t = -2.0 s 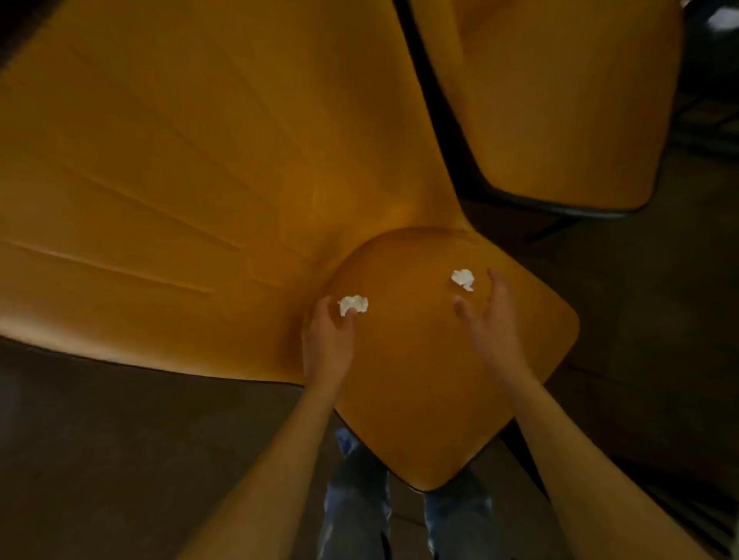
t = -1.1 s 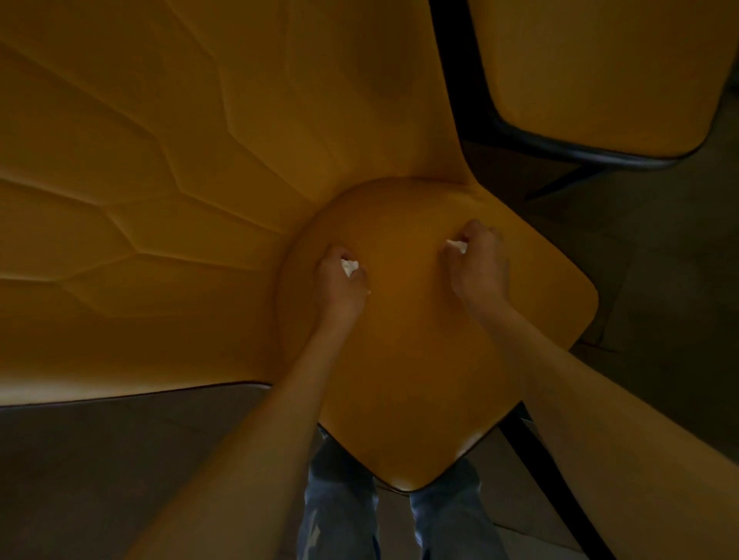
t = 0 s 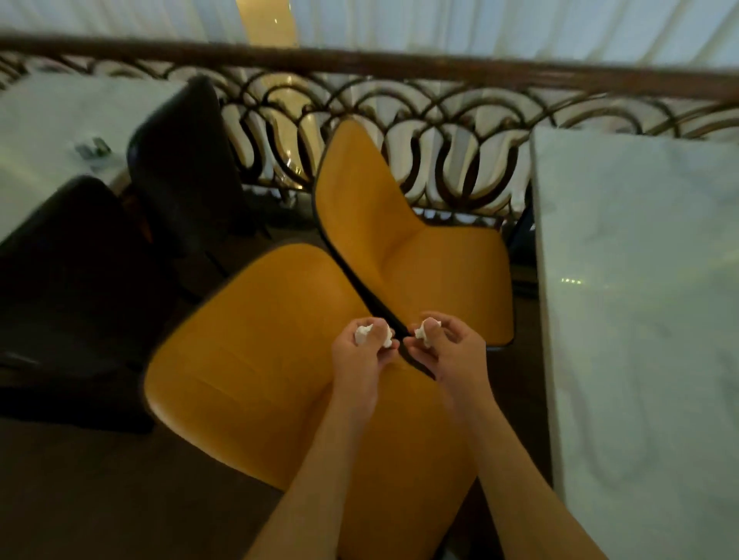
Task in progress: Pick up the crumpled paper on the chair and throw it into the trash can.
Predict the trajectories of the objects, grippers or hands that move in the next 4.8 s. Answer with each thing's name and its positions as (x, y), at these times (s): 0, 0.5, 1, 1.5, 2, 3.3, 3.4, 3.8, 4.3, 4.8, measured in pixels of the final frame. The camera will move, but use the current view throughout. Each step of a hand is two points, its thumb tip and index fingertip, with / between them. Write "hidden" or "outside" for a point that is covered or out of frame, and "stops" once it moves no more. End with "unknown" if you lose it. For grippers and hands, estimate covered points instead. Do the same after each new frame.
crumpled white paper: (368, 335) (386, 245) outside hidden hidden outside outside outside outside hidden
crumpled white paper: (426, 333) (514, 277) outside hidden hidden hidden outside outside outside hidden
left hand: (383, 322)/(385, 323) (402, 220)/(408, 228) outside unknown
right hand: (427, 321)/(421, 318) (529, 255)/(510, 255) outside unknown

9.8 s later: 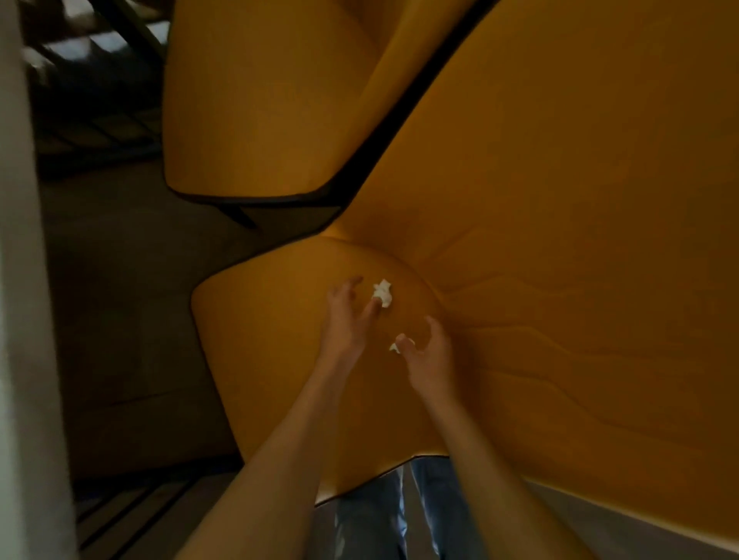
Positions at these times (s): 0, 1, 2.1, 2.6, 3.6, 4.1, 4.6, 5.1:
crumpled white paper: (382, 293) (359, 295) hidden hidden hidden outside outside outside
crumpled white paper: (400, 345) (408, 314) hidden hidden hidden outside outside outside
right hand: (397, 335)/(427, 312) (401, 314)/(409, 301) unknown

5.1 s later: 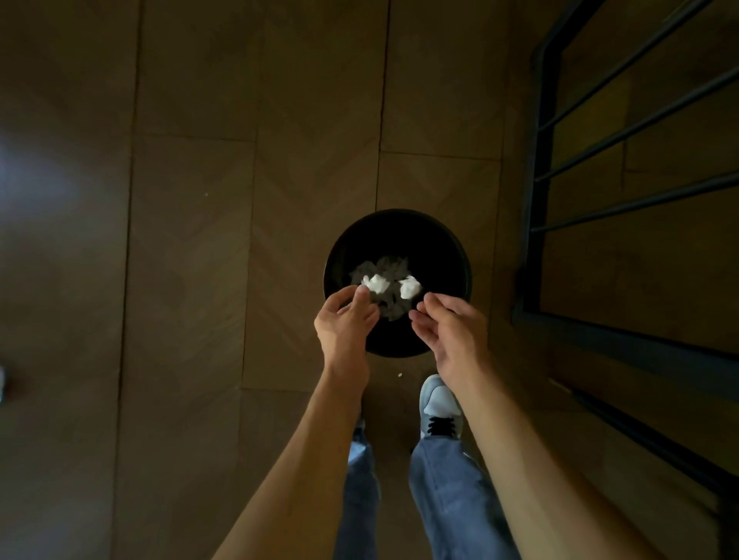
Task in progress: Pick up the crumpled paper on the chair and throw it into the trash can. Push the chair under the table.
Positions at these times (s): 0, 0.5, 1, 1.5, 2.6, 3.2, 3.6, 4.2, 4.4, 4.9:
left hand: (364, 287)/(364, 290) (356, 233)/(323, 210) unknown
right hand: (425, 299)/(425, 295) (438, 240)/(454, 222) unknown

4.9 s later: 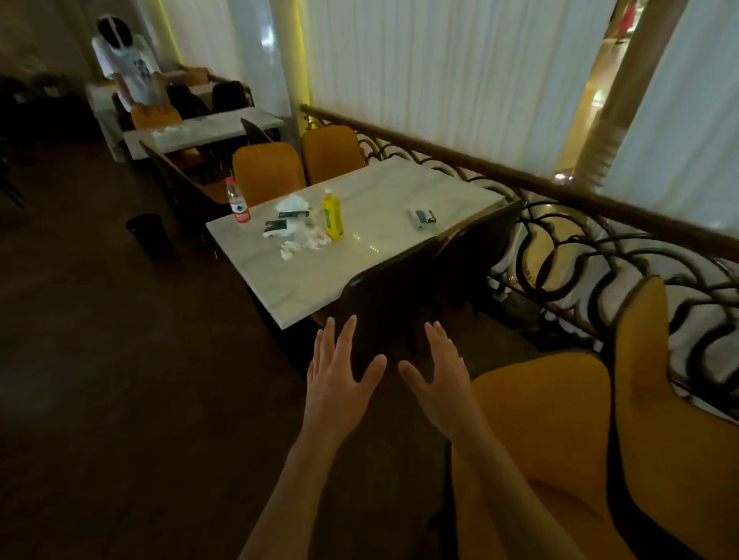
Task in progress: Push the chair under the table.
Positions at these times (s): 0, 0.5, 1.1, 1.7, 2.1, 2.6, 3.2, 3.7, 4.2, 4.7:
orange chair with black back: (543, 473) (543, 473) (543, 473) (543, 473) (543, 473) (543, 473) (540, 482) (541, 491) (551, 513) (591, 543)
left hand: (386, 354)/(352, 312) (391, 252)/(377, 228) (491, 234)/(491, 215) (649, 327)/(687, 316) (651, 352)/(708, 381) (577, 358)/(615, 360) (571, 366)/(585, 371) (557, 373)/(580, 383) (552, 394)/(567, 396) (588, 426)/(595, 427)
right hand: (398, 360)/(427, 320) (408, 268)/(437, 246) (503, 254)/(540, 249) (656, 360)/(709, 405) (627, 396)/(654, 452) (494, 389)/(468, 420) (499, 383)/(477, 401) (492, 398)/(485, 411) (496, 441)/(484, 464) (533, 493)/(522, 520)

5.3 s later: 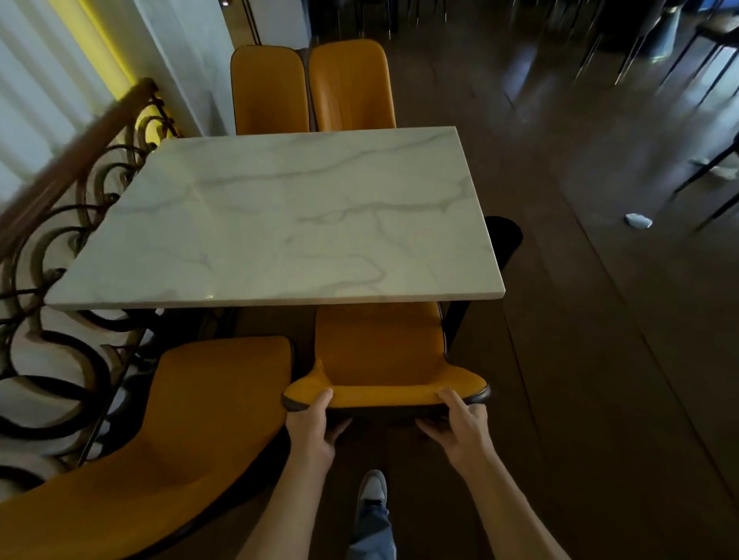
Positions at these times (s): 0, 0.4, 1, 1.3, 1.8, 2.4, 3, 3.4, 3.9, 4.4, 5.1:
orange chair with black back: (382, 369) (377, 343) (380, 327) (384, 322) (385, 321) (385, 328) stops
left hand: (336, 391)/(315, 392) (331, 337)/(312, 343) (333, 308)/(316, 314) (335, 297)/(316, 305) (334, 293)/(318, 306) (343, 301)/(299, 289) (316, 340)/(257, 284) (152, 397)/(71, 353) outside outside outside
right hand: (433, 395)/(448, 392) (419, 344)/(434, 346) (420, 312)/(435, 313) (417, 302)/(432, 305) (418, 294)/(432, 302) (414, 292)/(442, 289) (381, 325)/(424, 269) (249, 362)/(290, 294) (14, 417)/(69, 343) (21, 454)/(86, 387) (68, 537)/(145, 486)

